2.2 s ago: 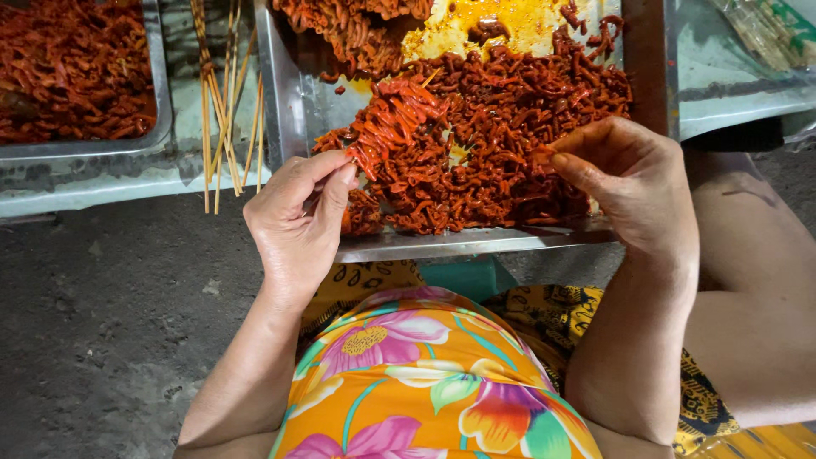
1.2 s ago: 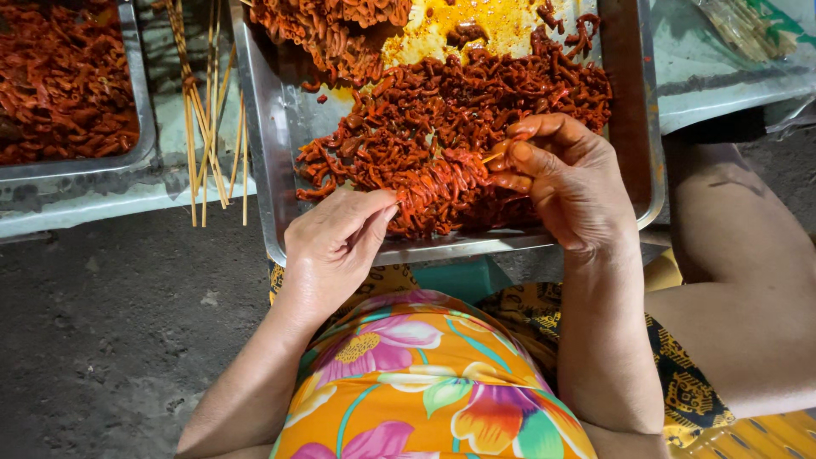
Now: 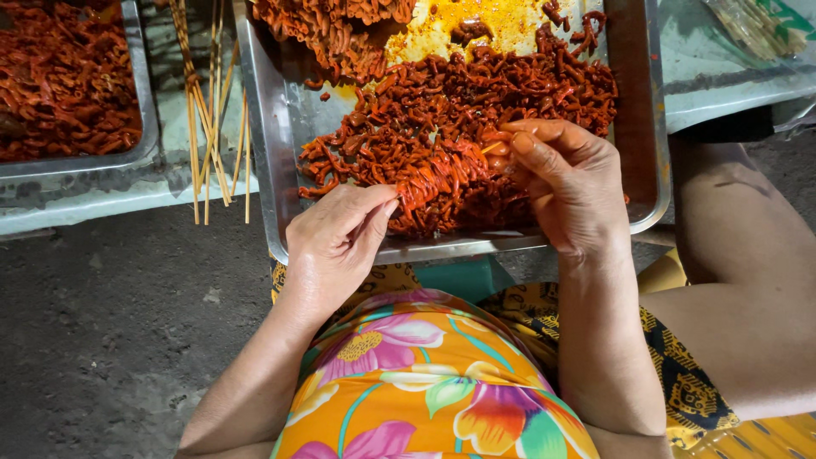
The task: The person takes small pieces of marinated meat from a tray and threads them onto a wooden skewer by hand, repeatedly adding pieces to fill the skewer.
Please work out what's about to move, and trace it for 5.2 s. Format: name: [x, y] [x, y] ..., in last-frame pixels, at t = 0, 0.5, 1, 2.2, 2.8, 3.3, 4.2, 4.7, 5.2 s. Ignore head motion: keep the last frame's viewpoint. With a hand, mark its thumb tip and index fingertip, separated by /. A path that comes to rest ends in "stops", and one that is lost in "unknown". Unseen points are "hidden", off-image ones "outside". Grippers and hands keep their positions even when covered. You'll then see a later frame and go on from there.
wooden skewer with thin red meat strips: [440, 171] [436, 168] [428, 171] [391, 152] [387, 156] [387, 144] [385, 145] [392, 144] [394, 145]
left hand: [393, 203]/[390, 191] [388, 201]/[386, 191] [388, 204]/[386, 195] [352, 188]/[350, 177] [346, 199]/[341, 187] [347, 189]/[339, 176] [344, 193]/[336, 180] [352, 190]/[344, 178] [351, 189]/[346, 175]
right hand: [524, 141]/[519, 128] [510, 158]/[515, 134] [494, 182]/[485, 149] [504, 251]/[471, 208] [610, 173]/[597, 142] [510, 214]/[494, 187] [477, 206]/[455, 176] [450, 117]/[450, 102] [493, 132]/[499, 117]

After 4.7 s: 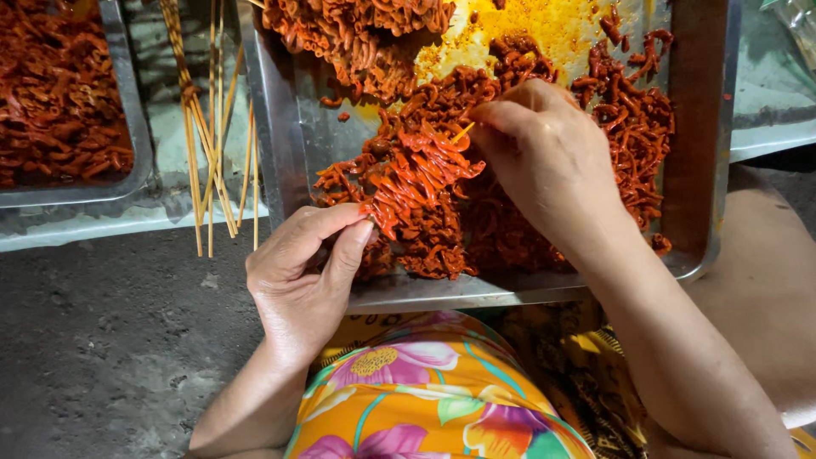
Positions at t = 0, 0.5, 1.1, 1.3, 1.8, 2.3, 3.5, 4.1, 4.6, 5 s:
wooden skewer with thin red meat strips: [414, 173] [417, 176] [458, 194] [455, 193] [454, 193] [455, 194] [459, 192] [465, 206] [465, 200] [399, 160]
small red marinated meat piece: hidden [517, 155] [516, 161] [515, 160] [512, 161] [501, 164] hidden hidden hidden hidden
left hand: [366, 224]/[358, 211] [366, 225]/[360, 209] [403, 231]/[398, 220] [400, 230]/[395, 218] [400, 229]/[395, 218] [404, 232]/[402, 218] [403, 233]/[398, 220] [408, 236]/[406, 224] [406, 240]/[407, 223] [347, 219]/[338, 207]
right hand: [481, 136]/[483, 119] [533, 165]/[541, 147] [552, 159]/[541, 145] [550, 161]/[543, 144] [550, 170]/[548, 148] [524, 179]/[523, 166] [550, 161]/[556, 133] [555, 177]/[561, 150] [534, 174]/[541, 121] [568, 151]/[568, 126]

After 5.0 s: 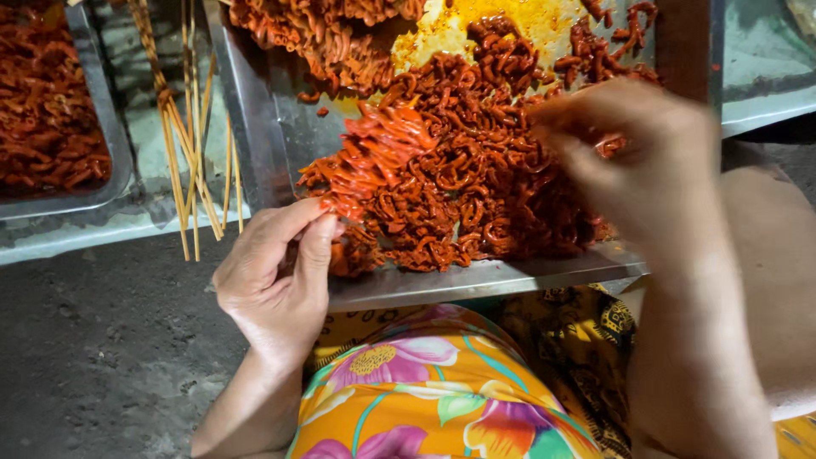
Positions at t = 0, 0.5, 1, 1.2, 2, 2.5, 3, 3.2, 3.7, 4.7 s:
wooden skewer with thin red meat strips: [375, 153] [384, 158] [389, 160] [389, 160] [440, 179] [434, 180] [432, 177] [429, 174] [381, 151] [385, 150]
small red marinated meat piece: hidden hidden hidden [467, 167] [505, 141] [495, 142] [484, 136] [474, 139] hidden hidden
left hand: [326, 216]/[316, 204] [336, 222]/[326, 207] [337, 221]/[326, 208] [337, 220]/[327, 208] [383, 228]/[376, 218] [380, 224]/[373, 213] [377, 225]/[370, 213] [379, 224]/[372, 215] [329, 218]/[315, 203] [331, 211]/[324, 198]
right hand: [544, 134]/[542, 108] [484, 200]/[488, 183] [465, 193]/[455, 170] [494, 171]/[491, 151] [538, 143]/[526, 121] [530, 151]/[526, 127] [523, 159]/[523, 133] [509, 171]/[505, 140] [573, 113]/[571, 87] [536, 145]/[528, 125]

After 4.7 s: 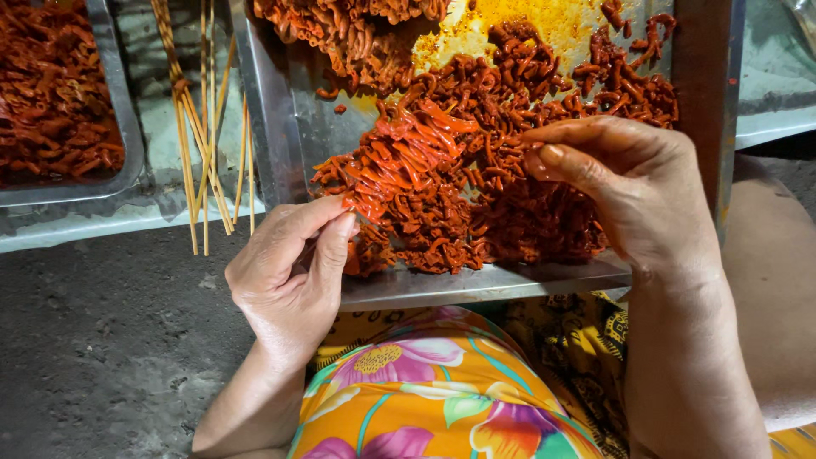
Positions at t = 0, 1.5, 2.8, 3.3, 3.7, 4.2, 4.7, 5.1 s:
wooden skewer with thin red meat strips: [403, 156] [437, 179] [404, 152] [424, 158] [444, 171] [443, 170] [409, 147] [414, 152]
small red marinated meat piece: [533, 158] [490, 144] hidden hidden hidden hidden hidden hidden
small red marinated meat piece: hidden hidden [494, 143] [513, 127] [505, 133] [501, 136] hidden hidden
left hand: [346, 215]/[340, 202] [387, 223]/[381, 210] [349, 219]/[340, 206] [364, 218]/[355, 208] [382, 218]/[376, 206] [381, 218]/[375, 205] [355, 213]/[346, 200] [361, 215]/[349, 204]
right hand: [552, 156]/[545, 136] [519, 182]/[517, 157] [510, 143]/[517, 124] [540, 122]/[528, 108] [536, 129]/[524, 120] [534, 131]/[524, 122] [515, 154]/[510, 129] [484, 154]/[478, 146]

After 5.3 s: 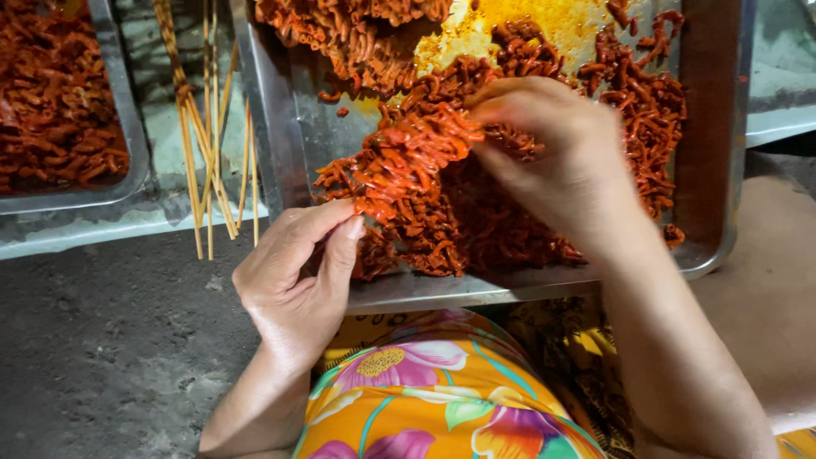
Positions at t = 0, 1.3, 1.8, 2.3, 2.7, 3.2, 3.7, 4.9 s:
wooden skewer with thin red meat strips: [411, 153] [448, 172] [445, 171] [447, 174] [455, 175] [503, 156] [517, 151] outside
left hand: [355, 218]/[345, 209] [386, 218]/[379, 209] [382, 220]/[376, 208] [387, 225]/[381, 213] [400, 225]/[394, 213] [431, 220]/[429, 203] [425, 219]/[429, 201] outside
right hand: [486, 144]/[486, 120] [539, 149]/[542, 123] [529, 156]/[547, 133] [534, 154]/[551, 140] [531, 155]/[533, 132] [491, 190]/[505, 119] [515, 159]/[515, 120] [506, 228]/[514, 199]

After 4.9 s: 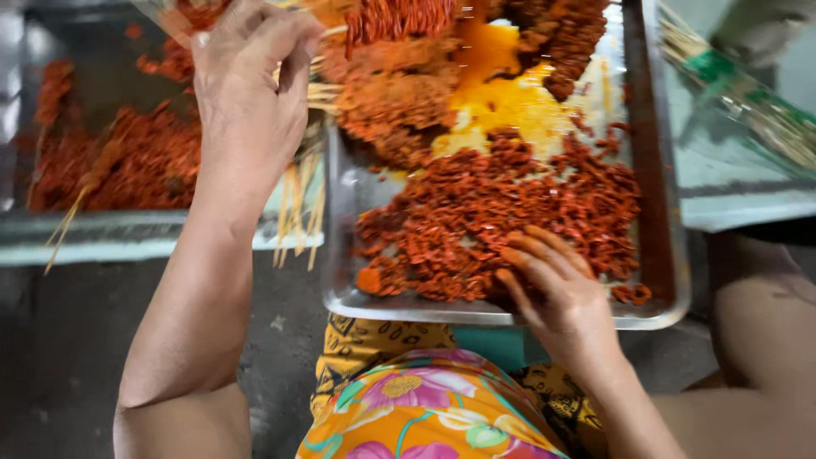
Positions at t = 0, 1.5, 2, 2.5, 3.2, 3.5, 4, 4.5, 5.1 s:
wooden skewer with thick orange meat folds: hidden hidden hidden [527, 44] [512, 190] [513, 212] [528, 190] [520, 182] [524, 184]
left hand: [302, 38]/[312, 31] outside unknown
right hand: [508, 276]/[513, 254] [502, 276]/[508, 249] [503, 274]/[510, 249] [505, 276]/[511, 249] [585, 223]/[570, 197] [592, 199]/[582, 177] [579, 224]/[559, 188] [491, 253]/[490, 238] [509, 250]/[501, 224]

